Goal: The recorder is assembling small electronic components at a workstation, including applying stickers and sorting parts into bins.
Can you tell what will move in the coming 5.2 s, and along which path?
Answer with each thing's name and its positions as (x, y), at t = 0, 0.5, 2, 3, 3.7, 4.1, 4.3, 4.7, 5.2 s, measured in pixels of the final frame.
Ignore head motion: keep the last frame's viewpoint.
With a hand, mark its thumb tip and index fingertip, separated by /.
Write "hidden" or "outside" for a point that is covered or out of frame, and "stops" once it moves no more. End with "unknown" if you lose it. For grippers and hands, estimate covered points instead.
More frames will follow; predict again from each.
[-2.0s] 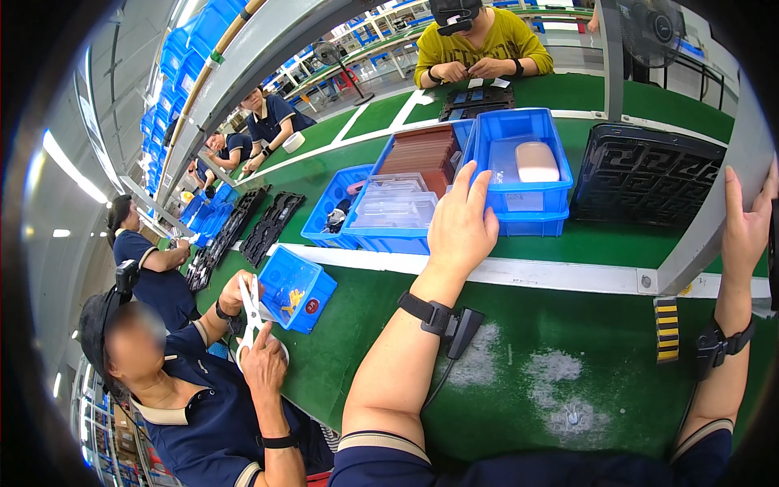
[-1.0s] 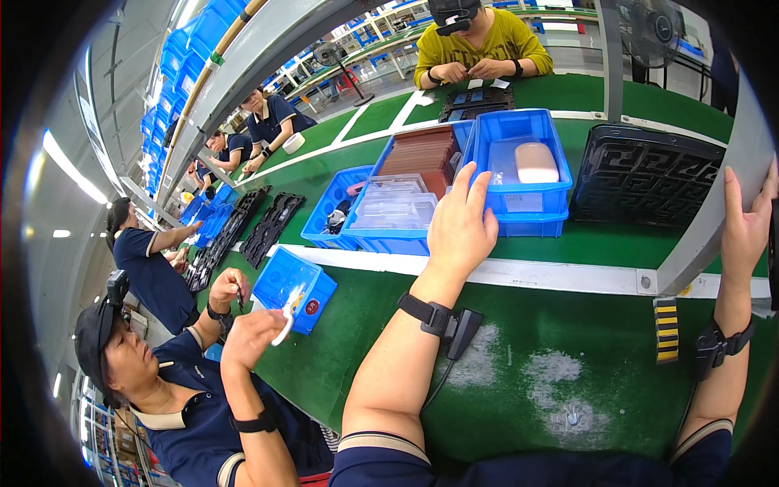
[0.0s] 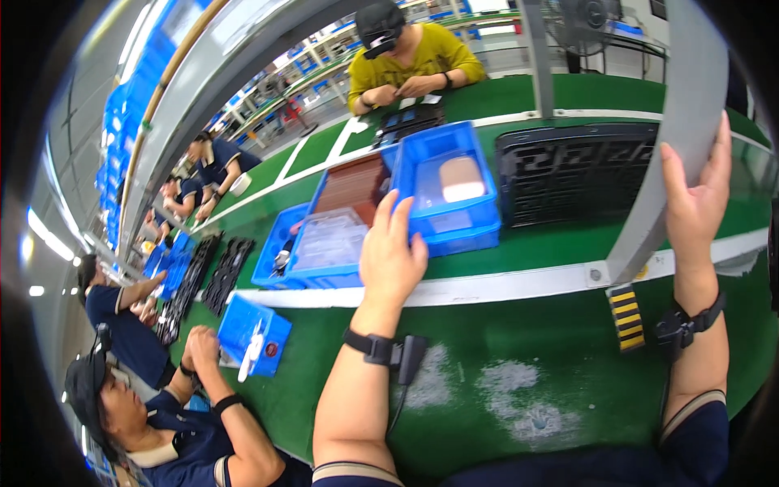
yellow-black striped sticker sheet: (626, 317) (626, 317) (626, 317) (626, 317) (594, 323) (576, 357) (577, 365) (557, 379) (559, 386)
left hand: (414, 237)/(407, 201) (401, 241)/(398, 203) (374, 230)/(373, 197) (450, 260)/(458, 229) (548, 383)/(571, 358) (562, 363)/(588, 328) (559, 363)/(584, 330) outside unknown
right hand: (670, 142)/(710, 105) (654, 155)/(710, 103) (633, 148)/(701, 96) (654, 284)/(660, 256) (595, 345)/(602, 326) (571, 363)/(575, 351) (572, 369)/(572, 354) (570, 375)/(564, 365) (562, 390)/(552, 366)

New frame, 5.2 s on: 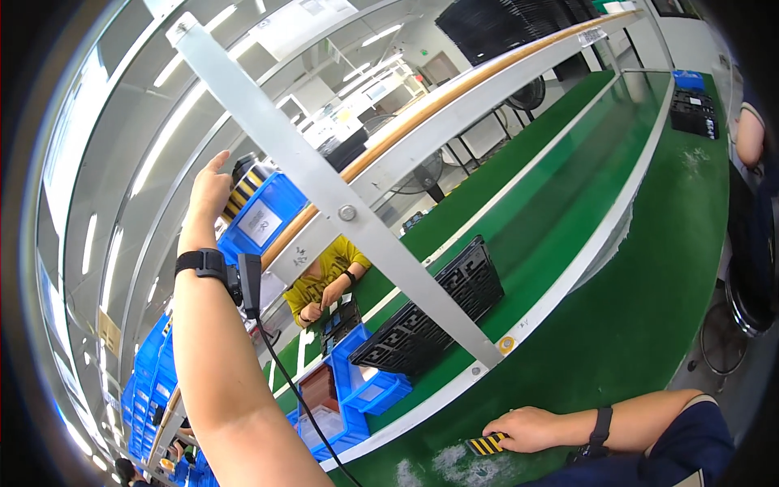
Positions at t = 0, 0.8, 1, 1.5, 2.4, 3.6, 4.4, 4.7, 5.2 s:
stack of yellow-black striped sticker sheets: (242, 168) (222, 178) (206, 184) (445, 422) (449, 452) (459, 474) (449, 462) (447, 462) (441, 461)
left hand: (221, 179)/(224, 150) (219, 187)/(213, 172) (199, 196)/(192, 182) (439, 439)/(432, 420) (457, 475)/(436, 438) (458, 473)/(457, 444) (439, 465)/(449, 446) (432, 464)/(449, 447) (422, 464)/(443, 449)
right hand: (500, 445)/(485, 435) (498, 441)/(485, 434) (498, 441)/(484, 434) (488, 390)/(483, 400) (458, 456)/(444, 424) (469, 477)/(434, 463) (478, 454)/(448, 431) stops

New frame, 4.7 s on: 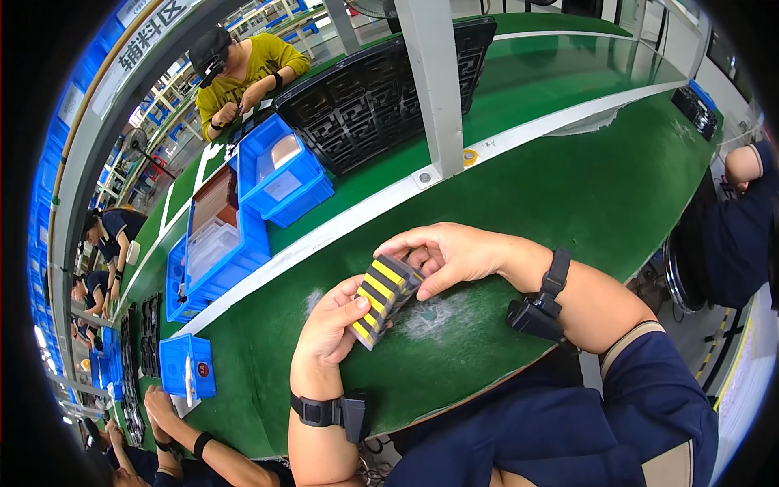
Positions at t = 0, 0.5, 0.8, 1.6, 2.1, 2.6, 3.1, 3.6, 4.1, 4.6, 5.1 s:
yellow-black striped sticker sheet: (460, 261) (460, 261) (460, 261) (460, 261) (460, 261) (459, 276) (395, 283) (394, 270) hidden hidden hidden
stack of yellow-black striped sticker sheets: (382, 300) (374, 297) (379, 298) (372, 299) (365, 286) (363, 276) (376, 268) (361, 261) (367, 267) (369, 288) (391, 273)
yellow rubber band: hidden (403, 266) (408, 266) (409, 243) (432, 195) stops
left hand: (365, 299)/(382, 277) (351, 298)/(374, 280) (355, 297)/(378, 280) (349, 301)/(372, 281) (364, 287)/(359, 267) (367, 284)/(344, 262) (376, 277)/(371, 261) (360, 267)/(377, 256) (378, 289)/(351, 260) (384, 304)/(354, 258) (390, 302)/(365, 251)
right hand: (419, 299)/(377, 253) (419, 293)/(381, 255) (419, 295)/(382, 258) (417, 279)/(384, 244) (441, 248)/(433, 228) (448, 277)/(446, 255) (389, 260)/(400, 263) (391, 251)/(405, 256) (394, 255)/(406, 239) (411, 292)/(367, 270) (404, 254)/(392, 201)

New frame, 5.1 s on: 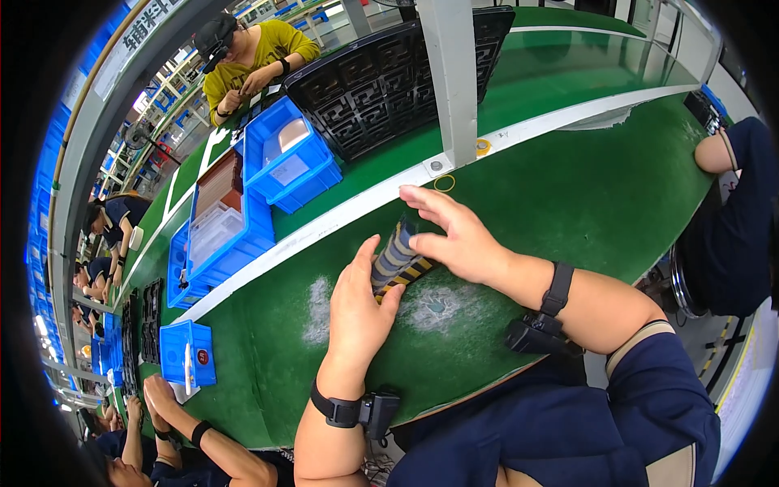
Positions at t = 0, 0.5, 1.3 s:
left hand: (397, 291)/(373, 238) (406, 294)/(387, 250) (405, 296)/(387, 252)
right hand: (414, 242)/(403, 188) (393, 241)/(390, 216) (398, 219)/(384, 219)

